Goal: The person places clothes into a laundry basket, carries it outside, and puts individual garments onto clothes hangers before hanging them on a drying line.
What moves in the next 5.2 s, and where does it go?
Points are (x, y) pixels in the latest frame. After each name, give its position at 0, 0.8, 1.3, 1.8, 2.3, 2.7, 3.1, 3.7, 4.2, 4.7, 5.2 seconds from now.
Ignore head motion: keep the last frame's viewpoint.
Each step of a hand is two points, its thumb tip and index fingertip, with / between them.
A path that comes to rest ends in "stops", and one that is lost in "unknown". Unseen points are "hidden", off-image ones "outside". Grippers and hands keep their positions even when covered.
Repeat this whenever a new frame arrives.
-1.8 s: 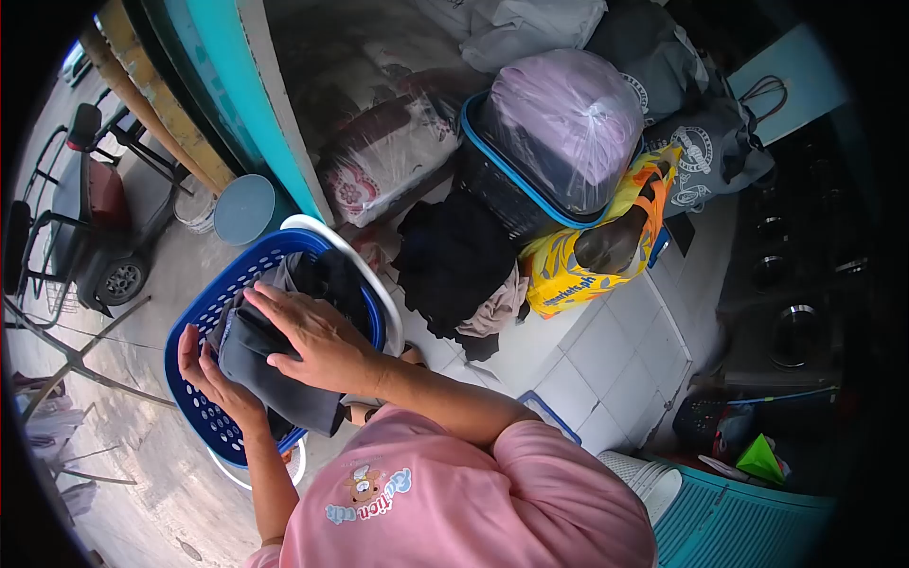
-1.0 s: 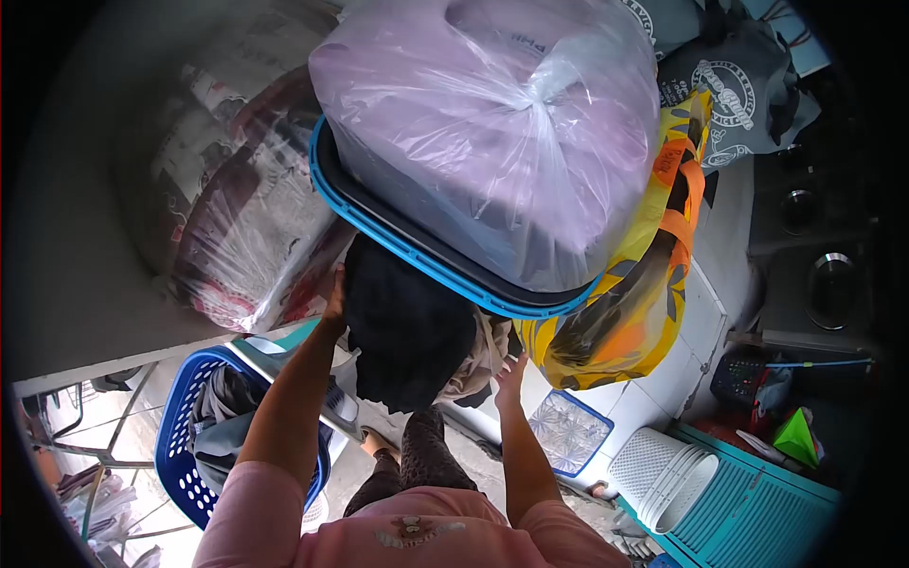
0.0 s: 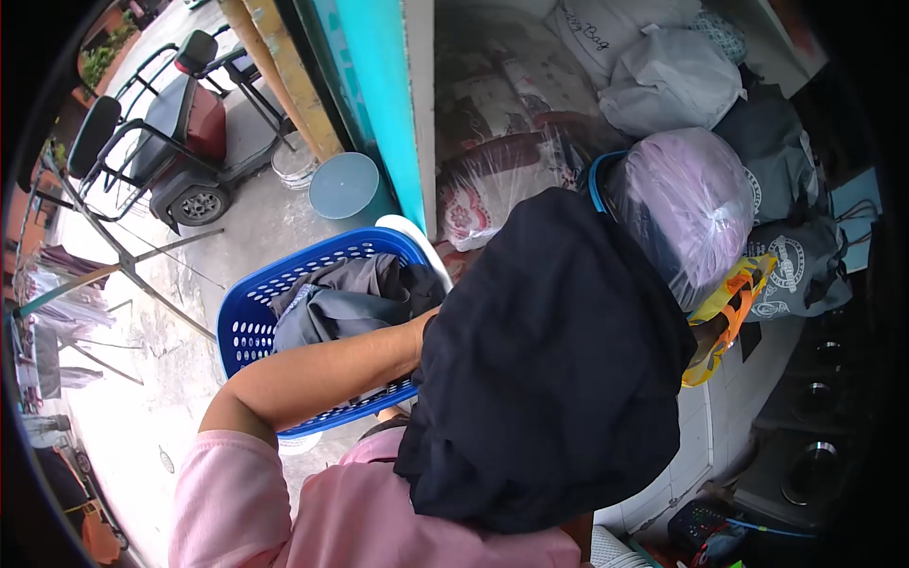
blue plastic laundry basket: (330, 329) (330, 329) (325, 333) (335, 370) (342, 488) outside outside outside outside outside outside
bundle of dark clothes: (547, 362) (327, 355) (321, 348) (334, 386) (347, 512) outside outside outside outside outside outside
pale pink LIVIN' IN T-shirt: (505, 379) (327, 352) (321, 349) (340, 382) (348, 500) outside outside outside outside outside outside
left hand: (472, 294)/(453, 270) (222, 378)/(210, 364) (225, 380)/(223, 386) (270, 459)/(267, 460) (363, 566)/(367, 564) outside outside outside outside outside outside
right hand: (547, 464)/(563, 436) (451, 349)/(456, 330) (420, 314)/(429, 271) (407, 308)/(416, 292) (298, 439)/(287, 415) outside/(270, 566) outside outside outside outside outside

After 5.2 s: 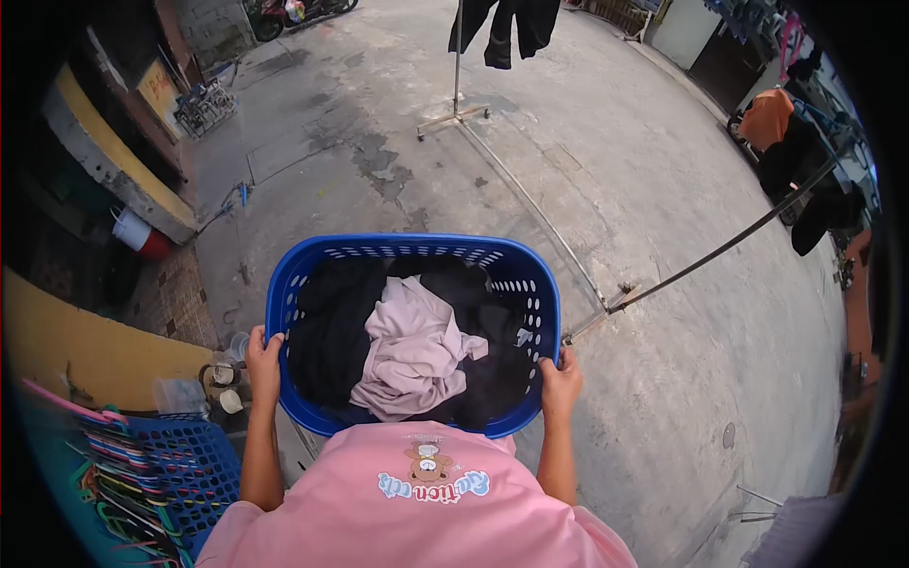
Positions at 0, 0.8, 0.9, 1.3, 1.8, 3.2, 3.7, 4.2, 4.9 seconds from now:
blue plastic laundry basket: (413, 337) (464, 164) (468, 156) (491, 146) (508, 157) (515, 207) stops
bundle of dark clothes: (412, 344) (460, 158) (463, 150) (485, 142) (503, 155) (528, 192) stops
black T-shirt with small red print: hidden (417, 147) (425, 136) (455, 126) (484, 137) (511, 163) (556, 91) (579, 72) (569, 61)
pale pink LIVIN' IN T-shirt: (412, 349) (463, 170) (467, 161) (489, 150) (504, 156) (506, 210) stops
left hand: (278, 334)/(278, 331) (387, 138)/(381, 139) (399, 123)/(393, 124) (441, 105)/(434, 105) (468, 122)/(462, 122) (508, 170)/(512, 170) (560, 73)/(573, 67) (580, 49)/(582, 42) (600, 31)/(602, 39)
right hand: (546, 356)/(550, 354) (553, 204)/(560, 210) (552, 202)/(559, 209) (560, 191)/(572, 208) (559, 203)/(564, 211) (510, 188)/(518, 184) (585, 105)/(585, 103) (619, 56)/(621, 54) (618, 63)/(603, 64)

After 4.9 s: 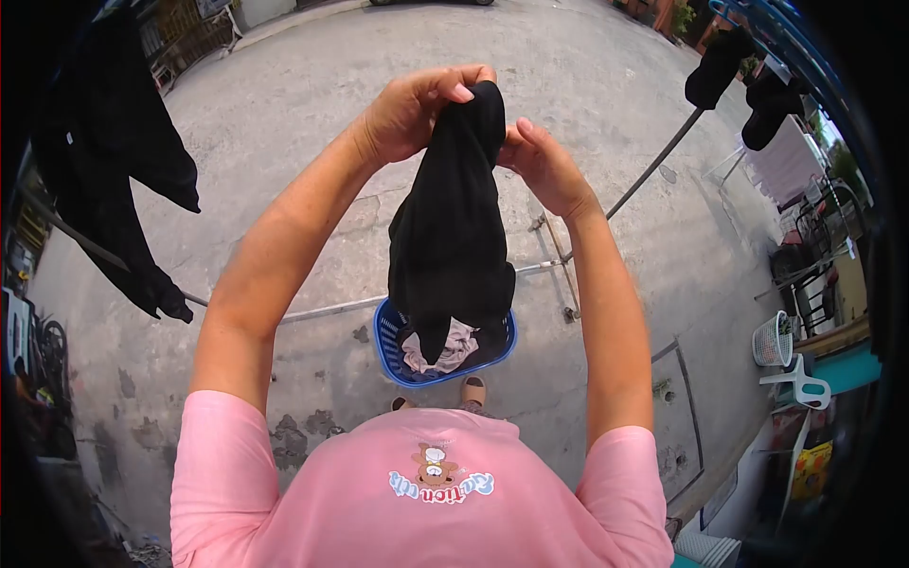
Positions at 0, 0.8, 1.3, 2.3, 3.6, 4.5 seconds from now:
black T-shirt with small red print: (453, 227) (424, 233) (466, 266) (438, 218) (396, 200) (468, 220)
bright blue plastic hanger: hidden hidden hidden (706, 156) (496, 115) (512, 117)
left hand: (468, 89)/(473, 101) (351, 179)/(326, 180) (442, 209)/(465, 192) (434, 142)/(469, 123) (406, 71)/(384, 59) (408, 58)/(395, 49)
right hand: (524, 123)/(482, 143) (491, 176)/(510, 168) (671, 202)/(679, 186) (830, 246)/(835, 232) (538, 242)/(550, 237) (627, 140)/(629, 148)

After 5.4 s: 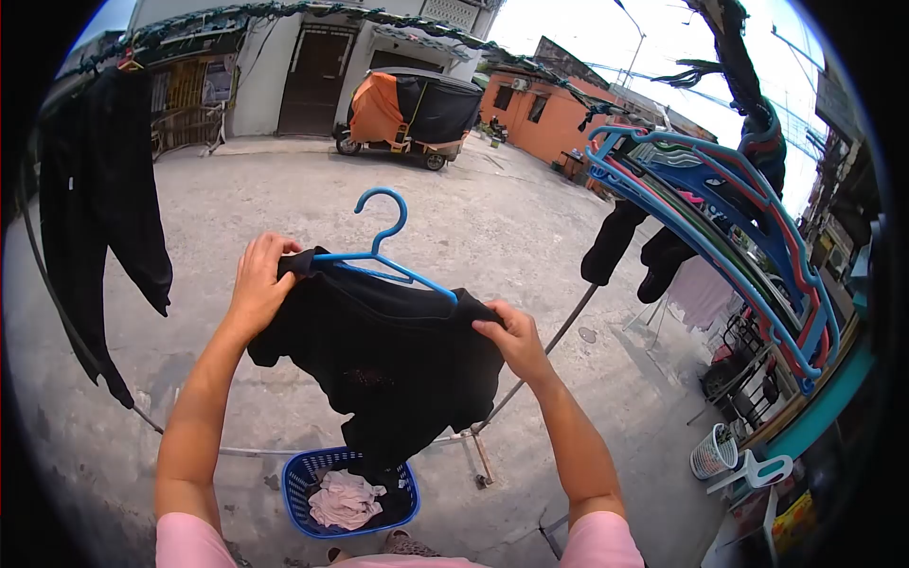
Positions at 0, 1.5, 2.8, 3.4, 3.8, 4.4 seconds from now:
black T-shirt with small red print: (381, 358) (543, 213) (530, 243) stops
pale pink LIVIN' IN T-shirt: (345, 501) (345, 501) (332, 496) (325, 450) (367, 512) (379, 499)
bright blue plastic hanger: (376, 273) (579, 133) hidden hidden hidden hidden
left hand: (295, 271)/(291, 253) (325, 460)/(323, 457) outside (305, 480)/(267, 459) (341, 461)/(352, 459) (387, 474)/(389, 462)
right hand: (478, 323)/(474, 317) (588, 151)/(604, 139) (340, 487)/(341, 485) (364, 424)/(358, 421) (396, 542)/(390, 537) (393, 475)/(384, 467)

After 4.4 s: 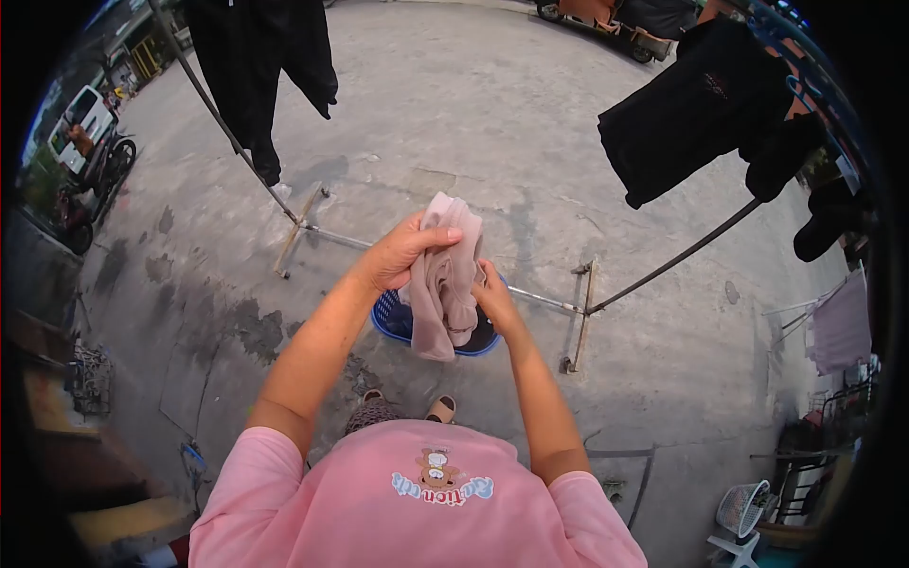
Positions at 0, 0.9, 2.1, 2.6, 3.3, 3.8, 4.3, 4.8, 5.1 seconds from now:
pale pink LIVIN' IN T-shirt: (443, 277) (396, 308) (370, 255) (386, 238) (390, 237) (361, 234) (367, 234) (386, 264) (402, 275)
light blue plastic hanger: hidden hidden hidden (544, 196) (512, 205) (503, 206) (449, 190) (396, 205) (402, 198)
left hand: (454, 228)/(466, 226) (370, 246)/(389, 224) (419, 164)/(437, 157) (398, 162)/(437, 148) (405, 153)/(415, 135) (394, 159)/(399, 143) (358, 164)/(360, 151) (305, 192)/(305, 184) (312, 200)/(313, 185)
right hand: (475, 272)/(472, 263) (488, 258)/(500, 265) unknown

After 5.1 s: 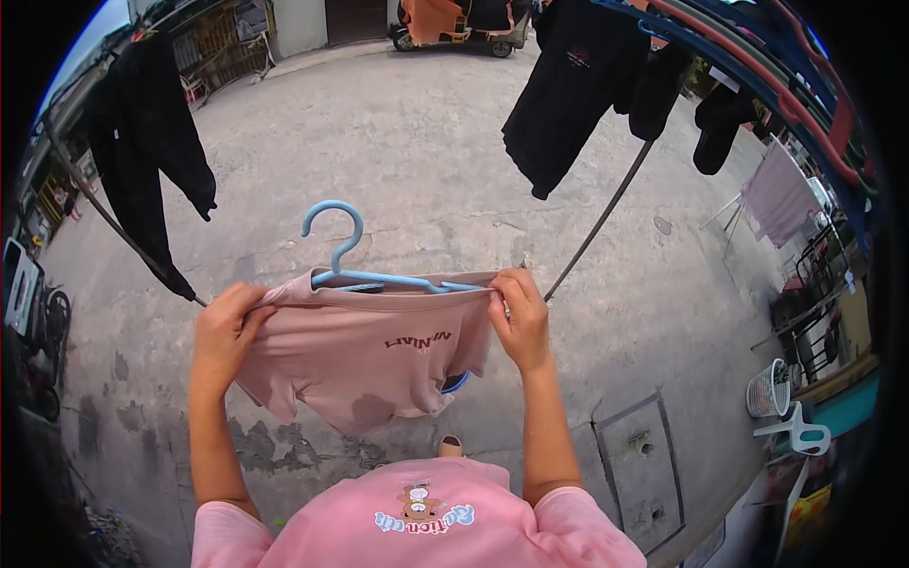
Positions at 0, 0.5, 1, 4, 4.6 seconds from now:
pale pink LIVIN' IN T-shirt: (372, 348) (404, 323) (428, 338) (569, 67) (520, 116)
light blue plastic hanger: (344, 283) (389, 252) (417, 259) outside hidden
left hand: (268, 311)/(263, 298) (304, 266)/(300, 253) (328, 278)/(322, 270) (357, 408)/(360, 409) (405, 432)/(406, 432)
right hand: (491, 298)/(494, 286) (506, 254)/(502, 234) (500, 249)/(495, 237) outside (450, 253)/(447, 252)

